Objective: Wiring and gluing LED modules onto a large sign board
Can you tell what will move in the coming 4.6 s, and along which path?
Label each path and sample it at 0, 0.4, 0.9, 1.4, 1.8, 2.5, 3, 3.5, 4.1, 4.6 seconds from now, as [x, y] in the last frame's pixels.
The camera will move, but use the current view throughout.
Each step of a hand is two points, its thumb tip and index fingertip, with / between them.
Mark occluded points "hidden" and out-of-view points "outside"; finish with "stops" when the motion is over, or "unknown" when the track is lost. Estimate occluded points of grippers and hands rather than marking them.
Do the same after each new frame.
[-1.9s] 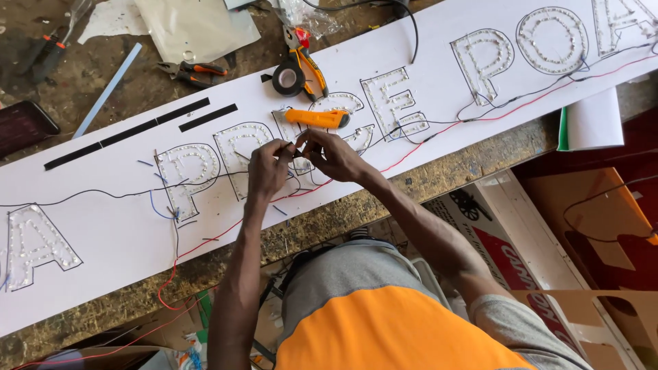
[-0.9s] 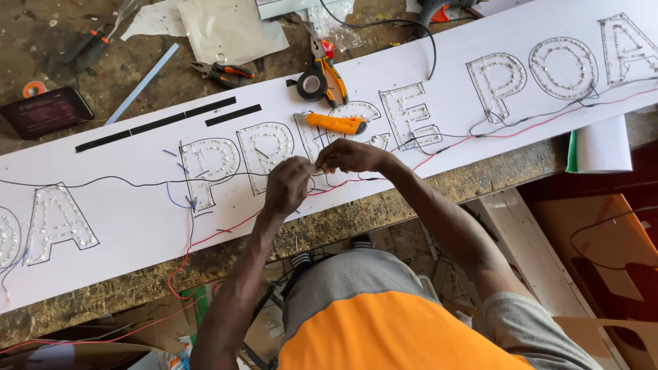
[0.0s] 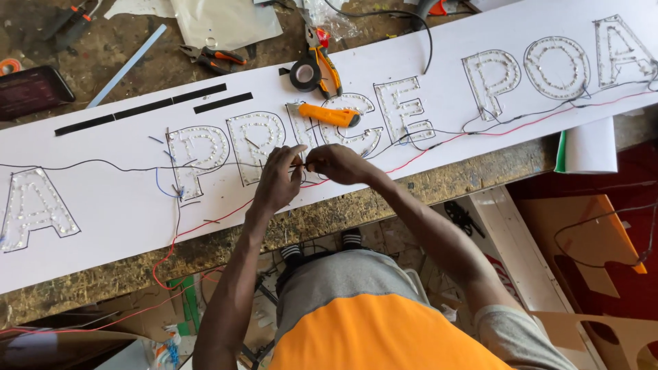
left hand: [298, 170]/[303, 145] [306, 173]/[310, 173] [301, 161]/[297, 151] [305, 168]/[303, 170] [272, 147]/[272, 152] [182, 127]/[182, 124] [182, 128]/[184, 124] [185, 127]/[186, 125] stops
right hand: [309, 164]/[305, 165] [322, 170]/[320, 180] [314, 163]/[311, 166] [312, 164]/[311, 169] [286, 149]/[287, 149] [246, 94]/[244, 93] [247, 93]/[243, 91] [245, 91]/[242, 92] [244, 94]/[243, 93] [245, 96]/[248, 97]

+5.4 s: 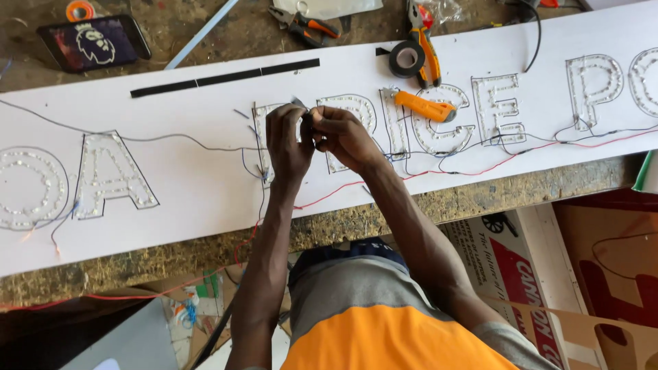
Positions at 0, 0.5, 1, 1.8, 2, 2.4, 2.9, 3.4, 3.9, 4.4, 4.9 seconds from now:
short strip of black electrical tape: [306, 127] [331, 137] [377, 160] [462, 178] [473, 175] [486, 188] [463, 178] [484, 191] [454, 194] [450, 175] [470, 185]
left hand: [309, 115]/[306, 109] [329, 143]/[325, 132] [370, 165]/[374, 156] [459, 173]/[467, 172] [468, 172]/[479, 170] [483, 164]/[490, 160] [453, 150]/[447, 148] [489, 192]/[480, 139] [454, 200]/[464, 149] [445, 179]/[459, 161] [466, 171]/[465, 172]
right hand: [312, 114]/[307, 119] [338, 133]/[333, 133] [382, 158]/[377, 157] [454, 174]/[443, 172] [472, 178]/[458, 164] [470, 187]/[465, 187] [459, 189]/[448, 183] [513, 171]/[468, 162] [447, 194]/[432, 186] [449, 176]/[441, 181] [465, 185]/[440, 153]

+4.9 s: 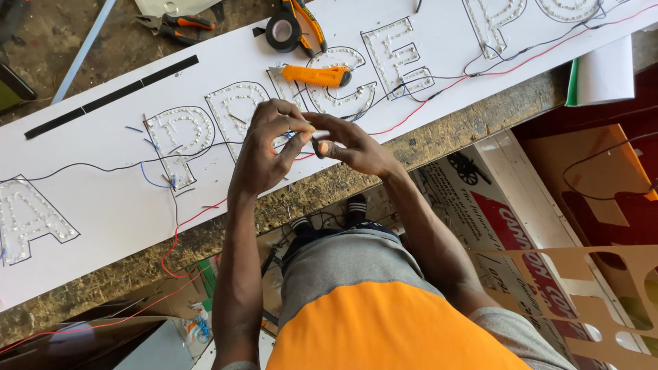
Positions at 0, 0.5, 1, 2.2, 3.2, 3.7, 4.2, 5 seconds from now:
short strip of black electrical tape: [316, 146] [345, 125] [343, 148] [337, 150] [332, 135] [334, 136] [337, 134] [330, 140]
long thin red wire: [305, 156] [305, 156] [335, 134] [339, 134] [336, 140] [338, 144] [341, 142] [331, 142]
left hand: [310, 133]/[312, 134] [336, 148]/[335, 140] [331, 140]/[332, 135] [325, 142]/[333, 134] [332, 145]/[334, 139] [331, 149]/[338, 139] [331, 149]/[339, 137] [325, 140]/[332, 130]
right hand: [315, 147]/[297, 121] [346, 129]/[341, 132] [344, 148]/[340, 153] [334, 148]/[333, 157] [324, 127]/[330, 134] [324, 126]/[333, 139] [328, 123]/[335, 139] [339, 150]/[318, 112]

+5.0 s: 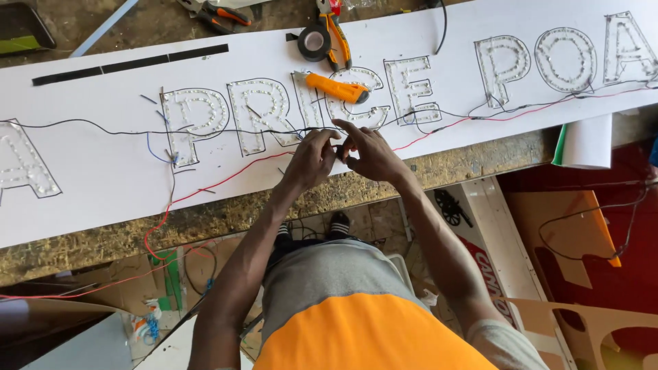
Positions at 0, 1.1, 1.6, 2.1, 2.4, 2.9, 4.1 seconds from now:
short strip of black electrical tape: [338, 150] [350, 138] [353, 137] [353, 138] [354, 141] [346, 145] [353, 135]
long thin red wire: [338, 152] [350, 145] [351, 146] [351, 148] [354, 150] [352, 155] [352, 143]
left hand: [333, 149]/[342, 140] [344, 153]/[346, 156] [344, 158]/[354, 146] [347, 157]/[354, 150] [351, 157]/[354, 155] [346, 155]/[350, 161] [344, 145]/[351, 148]
right hand: [344, 161]/[332, 122] [348, 127]/[345, 128] [347, 134]/[347, 137] [347, 125]/[346, 133] [348, 127]/[347, 124] [374, 112]/[369, 104] [346, 123]/[347, 125]

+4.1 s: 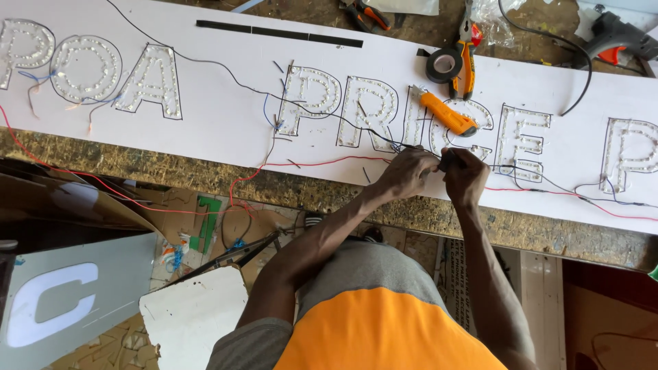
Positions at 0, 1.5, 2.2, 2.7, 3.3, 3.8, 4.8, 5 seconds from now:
short strip of black electrical tape: [444, 162] [433, 173] [439, 170] [440, 166] [454, 154] [446, 156] [442, 169] [442, 170]
right hand: [444, 149]/[443, 151] [436, 167]/[439, 149] [445, 164]/[440, 164] [443, 155]/[439, 159] [451, 148]/[447, 147] [455, 150]/[469, 136] [447, 165]/[444, 163] [442, 162]/[440, 162]

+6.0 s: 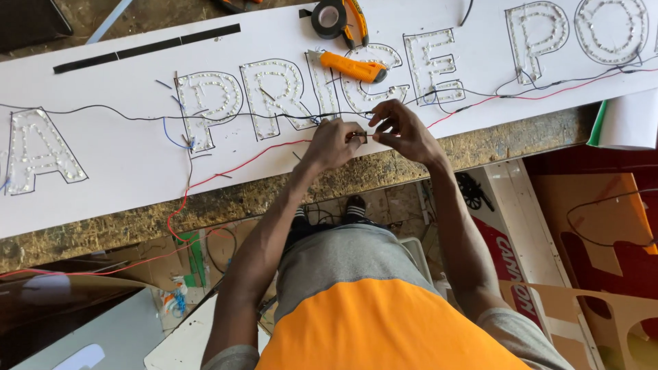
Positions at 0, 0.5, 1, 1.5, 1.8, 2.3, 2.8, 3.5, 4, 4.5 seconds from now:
short strip of black electrical tape: [364, 137] [362, 133] [369, 121] [362, 132] [361, 136] [362, 134] [360, 127] [363, 141] [358, 132] [345, 127]
long thin red wire: [367, 136] [360, 134] [369, 128] [361, 134] [360, 131] [364, 135] [358, 129] [358, 137] [358, 133] [346, 129]
left hand: [362, 140]/[364, 140] [352, 135]/[362, 140] [363, 141]/[366, 133] [360, 142]/[360, 140] [351, 137]/[355, 130] [362, 131]/[362, 132] [355, 125]/[358, 112] [356, 136]/[358, 134] [355, 133]/[354, 137] [348, 126]/[352, 138]
right hand: [374, 136]/[375, 112] [367, 134]/[365, 136] [365, 122]/[363, 122] [367, 136]/[363, 105] [367, 132]/[360, 117] [367, 136]/[369, 125] [365, 131]/[361, 132] [372, 136]/[361, 140] [365, 138]/[358, 139] [356, 138]/[355, 134]

